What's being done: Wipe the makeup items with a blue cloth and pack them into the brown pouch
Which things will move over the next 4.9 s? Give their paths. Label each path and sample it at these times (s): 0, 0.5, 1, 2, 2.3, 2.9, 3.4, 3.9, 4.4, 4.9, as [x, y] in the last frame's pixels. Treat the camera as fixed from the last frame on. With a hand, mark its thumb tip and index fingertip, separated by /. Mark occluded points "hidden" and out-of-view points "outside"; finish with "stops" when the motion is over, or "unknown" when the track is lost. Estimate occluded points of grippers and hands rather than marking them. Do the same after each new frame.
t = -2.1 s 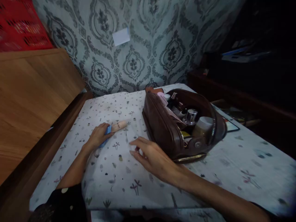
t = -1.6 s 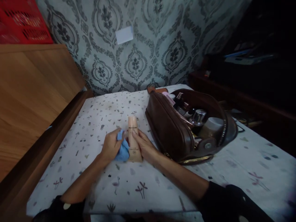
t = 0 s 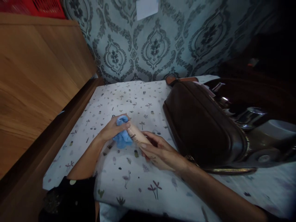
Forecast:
blue cloth: [123, 134] [123, 135] [128, 139] [131, 143] [131, 140] [132, 143] [139, 141] [155, 138] [146, 131] [146, 139]
beige cosmetic tube: [141, 141] [148, 153] [147, 153] [157, 159] [157, 160] [148, 156] [150, 158] [155, 146] [157, 157] [154, 140]
left hand: [130, 122]/[130, 124] [132, 124]/[133, 124] [129, 115]/[134, 115] [138, 121]/[143, 132] [133, 118]/[132, 135] [140, 122]/[138, 131] [142, 126]/[138, 118] [158, 148]/[169, 139] [149, 136]/[153, 119] [153, 148]/[155, 137]
right hand: [139, 144]/[135, 136] [142, 140]/[139, 140] [141, 137]/[137, 140] [143, 141]/[142, 150] [142, 141]/[138, 143] [144, 135]/[142, 136] [145, 135]/[144, 134] [160, 123]/[155, 127] [151, 126]/[144, 130] [158, 124]/[158, 126]

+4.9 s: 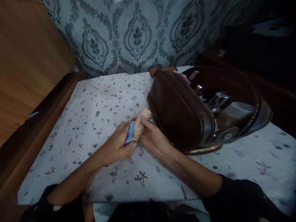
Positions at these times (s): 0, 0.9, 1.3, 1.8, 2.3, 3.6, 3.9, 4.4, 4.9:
blue cloth: [130, 133] [100, 134] [104, 135] [114, 140] [107, 146] [155, 129] [189, 130] [202, 130] [197, 132]
beige cosmetic tube: [137, 132] [129, 127] [122, 132] [124, 135] [123, 134] hidden [264, 165] outside [245, 89]
left hand: [137, 141]/[139, 129] [133, 132]/[131, 120] [111, 136]/[110, 133] [115, 139]/[116, 127] [103, 140]/[108, 135] [170, 100]/[156, 100] [201, 105]/[196, 97] [197, 125]/[226, 109] [197, 130]/[220, 110]
right hand: [140, 116]/[141, 118] [132, 122]/[137, 123] [134, 118]/[135, 117] [132, 124]/[139, 130] [136, 129]/[141, 132] unknown

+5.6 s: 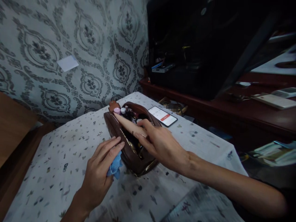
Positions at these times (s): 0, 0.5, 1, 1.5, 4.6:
blue cloth: [115, 165] [115, 167] [116, 166] [114, 166] [62, 159]
beige cosmetic tube: [130, 126] [128, 129] [130, 130] [133, 133] [133, 133]
brown leather pouch: [133, 141] [133, 141] [133, 141] [133, 141] [140, 139]
left hand: [120, 165]/[125, 143] [119, 164]/[126, 143] [118, 162]/[125, 143] [113, 162]/[118, 144] [111, 102]/[111, 103]
right hand: [137, 132]/[136, 127] [133, 137]/[133, 129] [137, 143]/[137, 136] [154, 147]/[152, 142] [115, 101]/[116, 98]

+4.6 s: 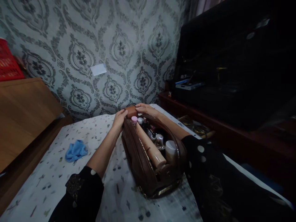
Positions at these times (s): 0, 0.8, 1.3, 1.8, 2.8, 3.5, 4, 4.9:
right hand: [134, 109]/[136, 107] [137, 107]/[140, 106] [140, 111]/[139, 107] [141, 105]/[139, 105] [167, 136]/[159, 128] [147, 169]/[159, 138] [147, 168]/[156, 142] [147, 170]/[156, 143]

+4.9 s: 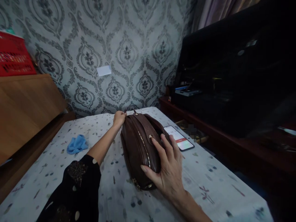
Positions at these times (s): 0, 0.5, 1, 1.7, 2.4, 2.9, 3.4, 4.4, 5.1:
left hand: [129, 112]/[126, 111] [136, 112]/[133, 113] [140, 106]/[138, 106] [130, 113]/[126, 114] [138, 112]/[136, 112] [144, 111]/[142, 113] [135, 113]/[130, 115] [147, 115]/[145, 115] [148, 116]/[144, 117]
right hand: [142, 162]/[152, 139] [143, 161]/[153, 136] [144, 153]/[153, 134] [147, 151]/[151, 134] [147, 151]/[149, 136] [149, 152]/[149, 137] [152, 153]/[150, 139] stops

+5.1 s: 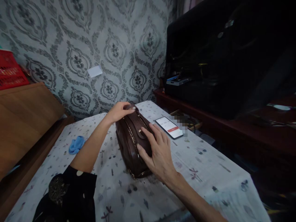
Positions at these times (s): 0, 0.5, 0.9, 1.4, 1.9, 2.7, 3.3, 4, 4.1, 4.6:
left hand: [135, 110]/[132, 112] [127, 117]/[123, 120] [139, 113]/[137, 113] [146, 116]/[141, 118] [128, 119]/[121, 123] [145, 120]/[143, 123] [152, 122]/[148, 127] [133, 128]/[130, 133] [135, 131]/[131, 137] [151, 124]/[148, 127]
right hand: [140, 144]/[141, 129] [139, 145]/[140, 131] [139, 148]/[142, 132] [138, 148]/[145, 132] [140, 152]/[145, 135] [149, 153]/[156, 137] [150, 153]/[154, 137] [141, 154]/[153, 135] [141, 153]/[153, 134] [145, 157]/[153, 142]

